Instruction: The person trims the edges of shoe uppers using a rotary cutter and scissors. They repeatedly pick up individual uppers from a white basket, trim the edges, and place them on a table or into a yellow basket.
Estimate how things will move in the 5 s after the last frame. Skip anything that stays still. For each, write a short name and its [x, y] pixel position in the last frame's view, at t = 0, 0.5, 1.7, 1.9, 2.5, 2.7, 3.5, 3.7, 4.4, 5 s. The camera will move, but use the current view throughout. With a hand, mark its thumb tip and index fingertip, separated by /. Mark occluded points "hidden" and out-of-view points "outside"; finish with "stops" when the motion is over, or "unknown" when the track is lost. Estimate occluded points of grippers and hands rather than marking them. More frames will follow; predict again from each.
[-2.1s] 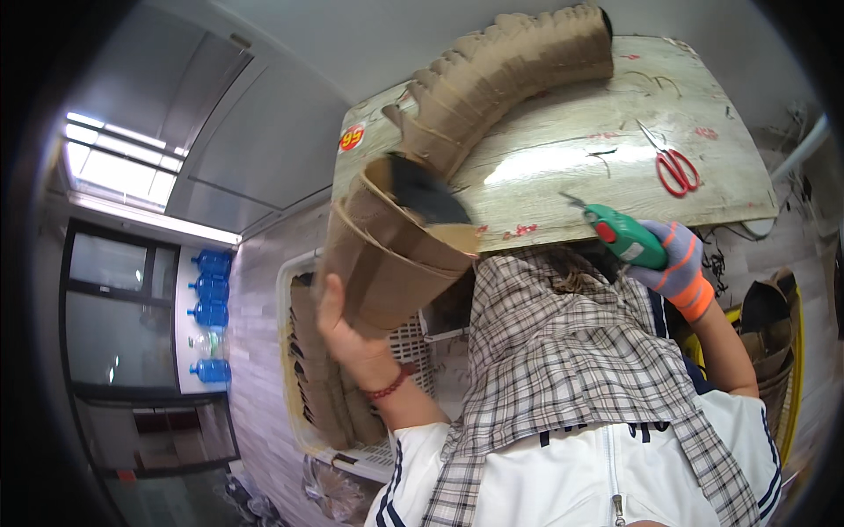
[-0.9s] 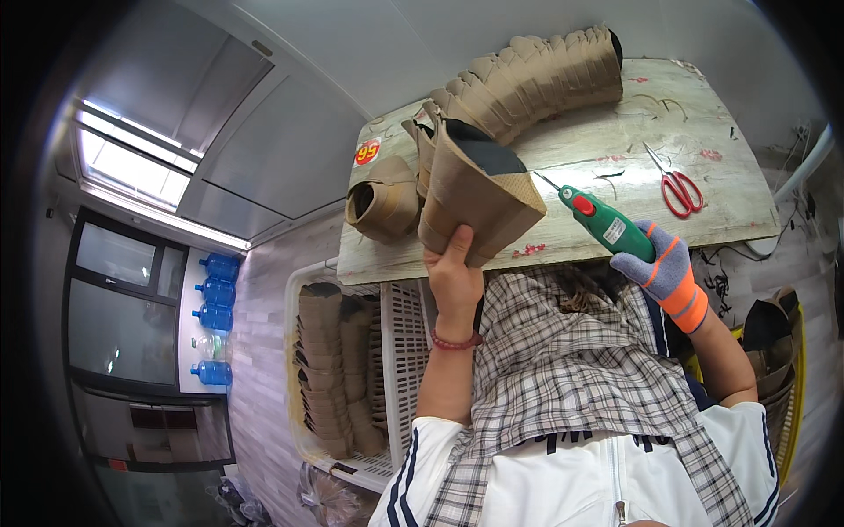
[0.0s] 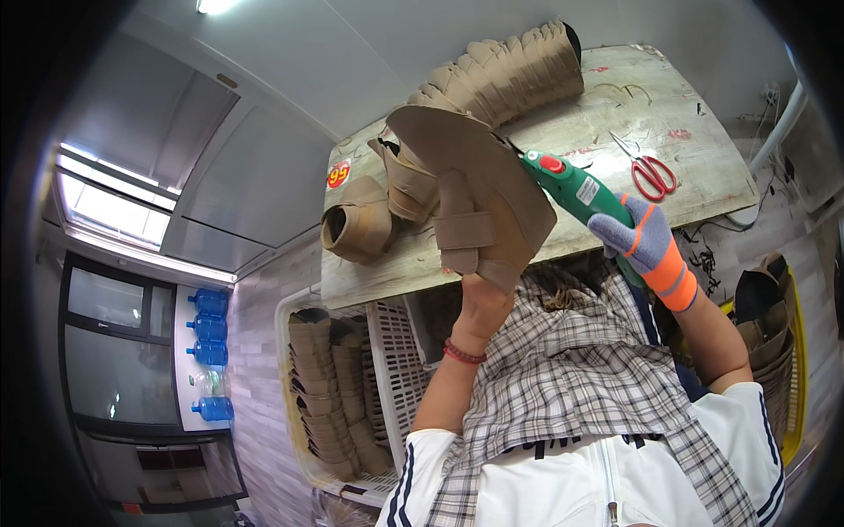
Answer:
green electric cutter: [578, 192] [602, 235] [584, 261] [582, 258] [619, 232] [624, 235] [594, 239] [573, 238] [571, 232] [580, 198]
tan shoe upper: [481, 198] [458, 256] [471, 245] [477, 236] [323, 228] [349, 210] [339, 196] stops
tan shoe upper: [409, 191] [409, 191] [409, 191] [409, 191] [409, 191] [409, 191] [392, 204] [393, 237] [459, 205] [483, 190]
left hand: [517, 266]/[515, 250] [394, 260]/[405, 247] [410, 245]/[422, 228] [419, 242]/[433, 220] [338, 247]/[322, 229] [340, 229]/[326, 207] [411, 226]/[398, 213] [382, 268]/[370, 244] [464, 240]/[451, 218] [524, 257]/[524, 248]
right hand: [589, 220]/[597, 223] [608, 264]/[618, 231] [594, 292]/[598, 249] [592, 294]/[596, 248] [624, 264]/[631, 238] [628, 265]/[635, 241] [599, 268]/[608, 242] [582, 275]/[588, 239] [578, 273]/[586, 238] [589, 232]/[594, 227]

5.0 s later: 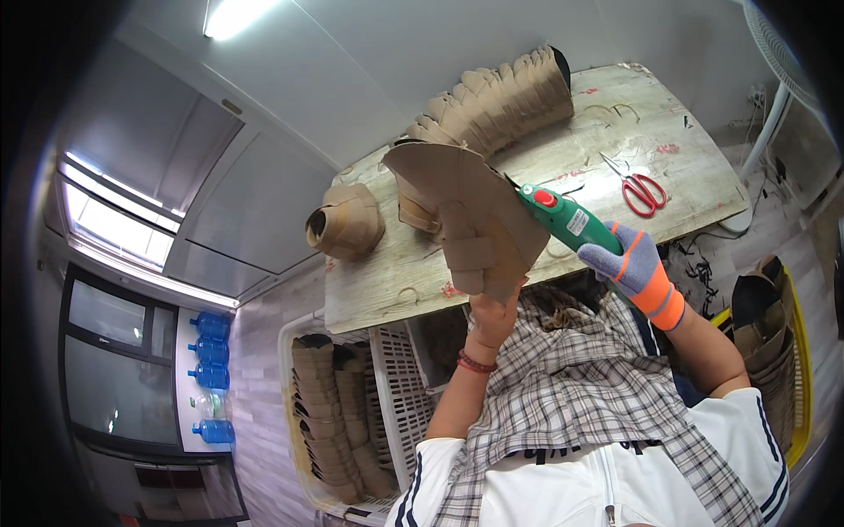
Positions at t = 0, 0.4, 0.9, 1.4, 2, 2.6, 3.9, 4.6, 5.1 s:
green electric cutter: [570, 220] [608, 215] [593, 259] [584, 267] [597, 255] [622, 256] [572, 237] [586, 206] [613, 239]
tan shoe upper: [477, 217] [463, 239] [456, 251] [472, 250] [473, 241] [335, 213] [340, 217] stops
tan shoe upper: hidden hidden hidden hidden hidden hidden [487, 186] [509, 167] [482, 215]
tan shoe upper: hidden hidden hidden hidden [411, 203] [411, 203] [468, 238] [485, 224] [454, 259]
left hand: [520, 279]/[519, 271] [403, 243]/[435, 224] [397, 264]/[411, 247] [416, 251]/[435, 235] [469, 278]/[462, 265] [330, 212]/[317, 196] [470, 263]/[459, 235] [527, 286]/[522, 276] [402, 250]/[416, 235]
right hand: [579, 252]/[585, 247] [612, 244]/[621, 227] [604, 288]/[609, 249] [594, 299]/[598, 259] [604, 293]/[609, 254] [627, 287]/[634, 260] [580, 272]/[588, 244] [592, 232]/[600, 236] [617, 269]/[628, 235]

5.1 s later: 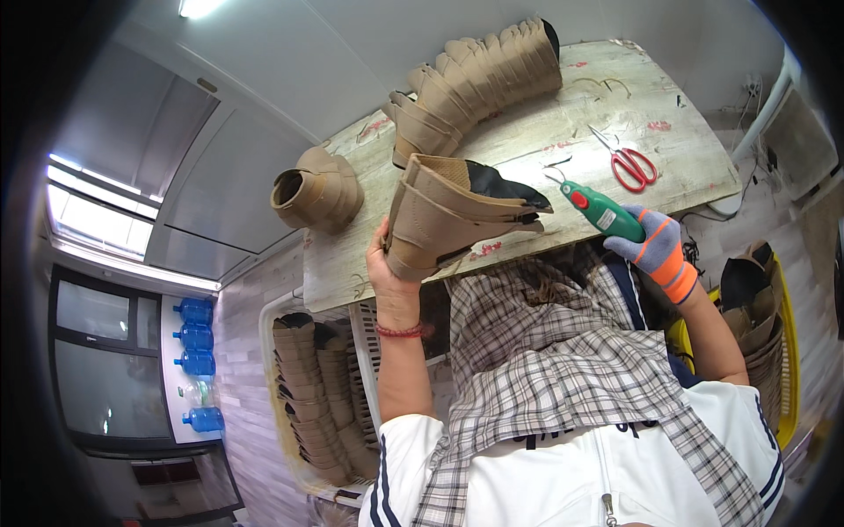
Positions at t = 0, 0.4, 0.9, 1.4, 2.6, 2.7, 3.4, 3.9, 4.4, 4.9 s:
green electric cutter: [603, 212] [594, 229] [587, 235] [571, 230] [584, 205] [574, 201] [580, 228] [561, 228] [600, 216] [598, 221]
tan shoe upper: [464, 184] [464, 191] [478, 188] [476, 165] [318, 183] [318, 183] [318, 183] [318, 183] [318, 183] hidden
tan shoe upper: [435, 231] [437, 234] [455, 229] [459, 214] [229, 183] [313, 200] [451, 207] [468, 186] [227, 205] [289, 171]
left hand: [380, 222]/[395, 206] [385, 234]/[398, 217] [402, 223]/[416, 208] [410, 222]/[421, 199] [215, 208]/[223, 191] [257, 213]/[266, 193] [385, 208]/[398, 193] [411, 203]/[426, 182] [294, 248]/[268, 227] [294, 173]/[272, 163]
right hand: [607, 243]/[619, 209] [602, 261]/[611, 223] [595, 268]/[601, 226] [577, 267]/[584, 230] [590, 239]/[597, 212] [581, 237]/[589, 201] [588, 262]/[593, 220] [568, 268]/[577, 222] [602, 251]/[611, 221] [600, 252]/[610, 222]

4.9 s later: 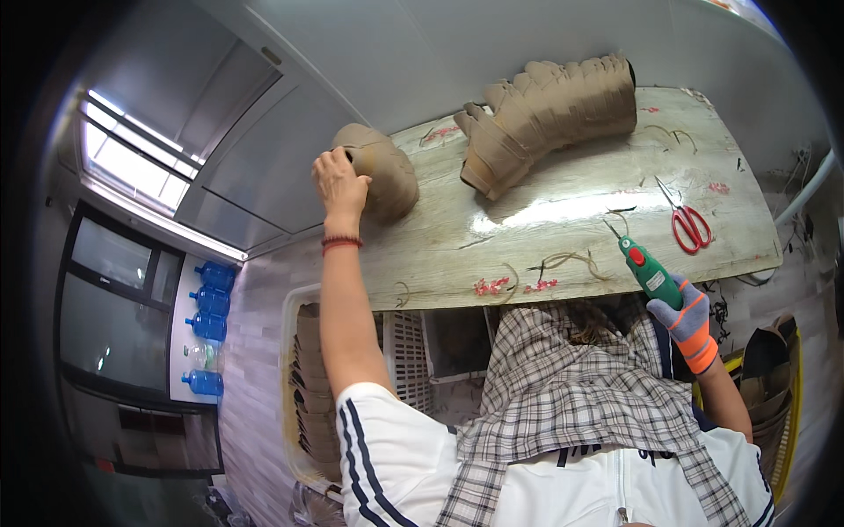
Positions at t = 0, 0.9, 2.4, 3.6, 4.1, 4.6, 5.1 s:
green electric cutter: [650, 274] [649, 262] [630, 245] [659, 210] [657, 231] [651, 238] [651, 251]
tan shoe upper: [373, 169] [406, 173] [406, 173] [406, 173] hidden hidden hidden
tan shoe upper: hidden [476, 170] [549, 173] [559, 184] [372, 174] [375, 162] [375, 162]
tan shoe upper: [485, 165] [444, 204] [525, 215] [523, 230] [346, 155] [283, 114] [502, 191]
left hand: [365, 169]/[345, 154] [404, 192]/[410, 178] [542, 274]/[542, 268] [517, 317]/[526, 305] [342, 184]/[327, 177] [276, 114]/[277, 117] [431, 176]/[451, 161]
right hand: [648, 303]/[660, 276] [647, 295]/[662, 266] [632, 279]/[639, 266] [664, 234]/[662, 243] [664, 252]/[662, 256] [655, 261]/[659, 256] [652, 284]/[670, 245]

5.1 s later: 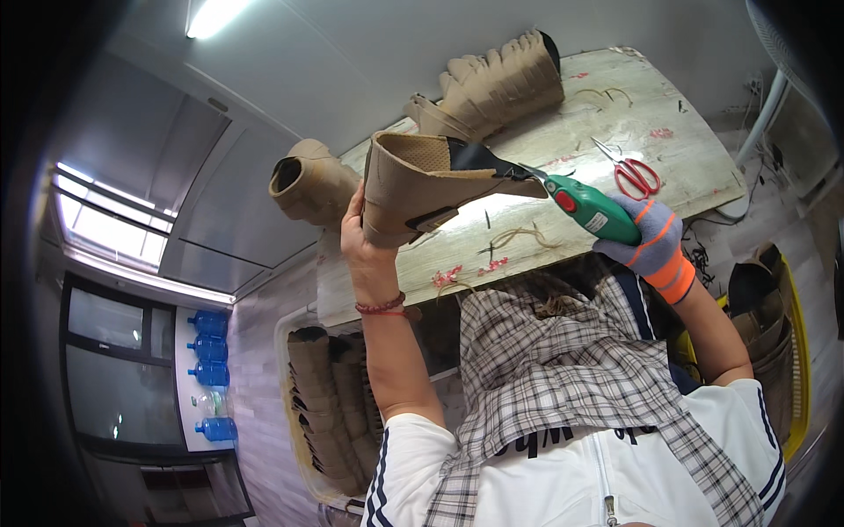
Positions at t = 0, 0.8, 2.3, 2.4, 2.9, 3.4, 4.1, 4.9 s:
green electric cutter: [591, 209] [584, 231] [613, 206] [616, 208] [607, 215] [556, 213] [573, 198] [602, 217]
tan shoe upper: [422, 184] [462, 192] [305, 167] stops
tan shoe upper: hidden hidden hidden hidden [457, 124] [462, 149] [488, 143] [480, 199]
tan shoe upper: [435, 121] [435, 121] [435, 121] [435, 121] [433, 141] [442, 206] [469, 190] [446, 238]
left hand: [357, 186]/[372, 168] [404, 185]/[420, 171] [288, 173]/[261, 159] [302, 171]/[286, 166] [456, 154]/[445, 148] [443, 236]/[431, 211] [508, 247]/[501, 238] [396, 226]/[416, 209]
right hand: [600, 244]/[610, 199] [593, 267]/[598, 221] [618, 238]/[628, 214] [619, 240]/[630, 217] [610, 246]/[622, 227] [563, 248]/[573, 212] [577, 229]/[587, 219] [606, 248]/[617, 216]

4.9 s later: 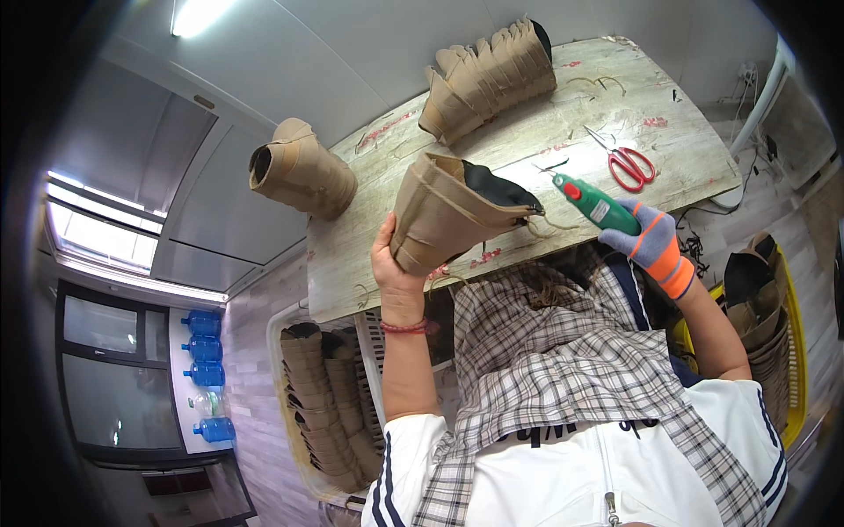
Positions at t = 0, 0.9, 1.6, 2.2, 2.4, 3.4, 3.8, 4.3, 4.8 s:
green electric cutter: [596, 206] [573, 233] [579, 210] [580, 210] [585, 216] [567, 202] [568, 186] [579, 165] [628, 144]
tan shoe upper: [472, 188] [472, 189] [431, 194] [406, 193] stops
tan shoe upper: [438, 229] [444, 230] [399, 188] [414, 192] [437, 190] [462, 155] [472, 138] [482, 139] [422, 137]
left hand: [386, 218]/[406, 200] [393, 225]/[406, 207] [410, 203]/[398, 199] [345, 203]/[355, 187] [366, 201]/[374, 186] [420, 190]/[416, 165] [471, 202]/[459, 177] [513, 221]/[515, 212] [473, 166]/[458, 166]
right hand: [601, 237]/[611, 204] [585, 266]/[586, 221] [583, 244]/[595, 211] [588, 243]/[600, 200] [594, 248]/[604, 204] [571, 243]/[581, 196] [571, 226]/[582, 188] [583, 200]/[589, 183] [630, 171]/[629, 169]

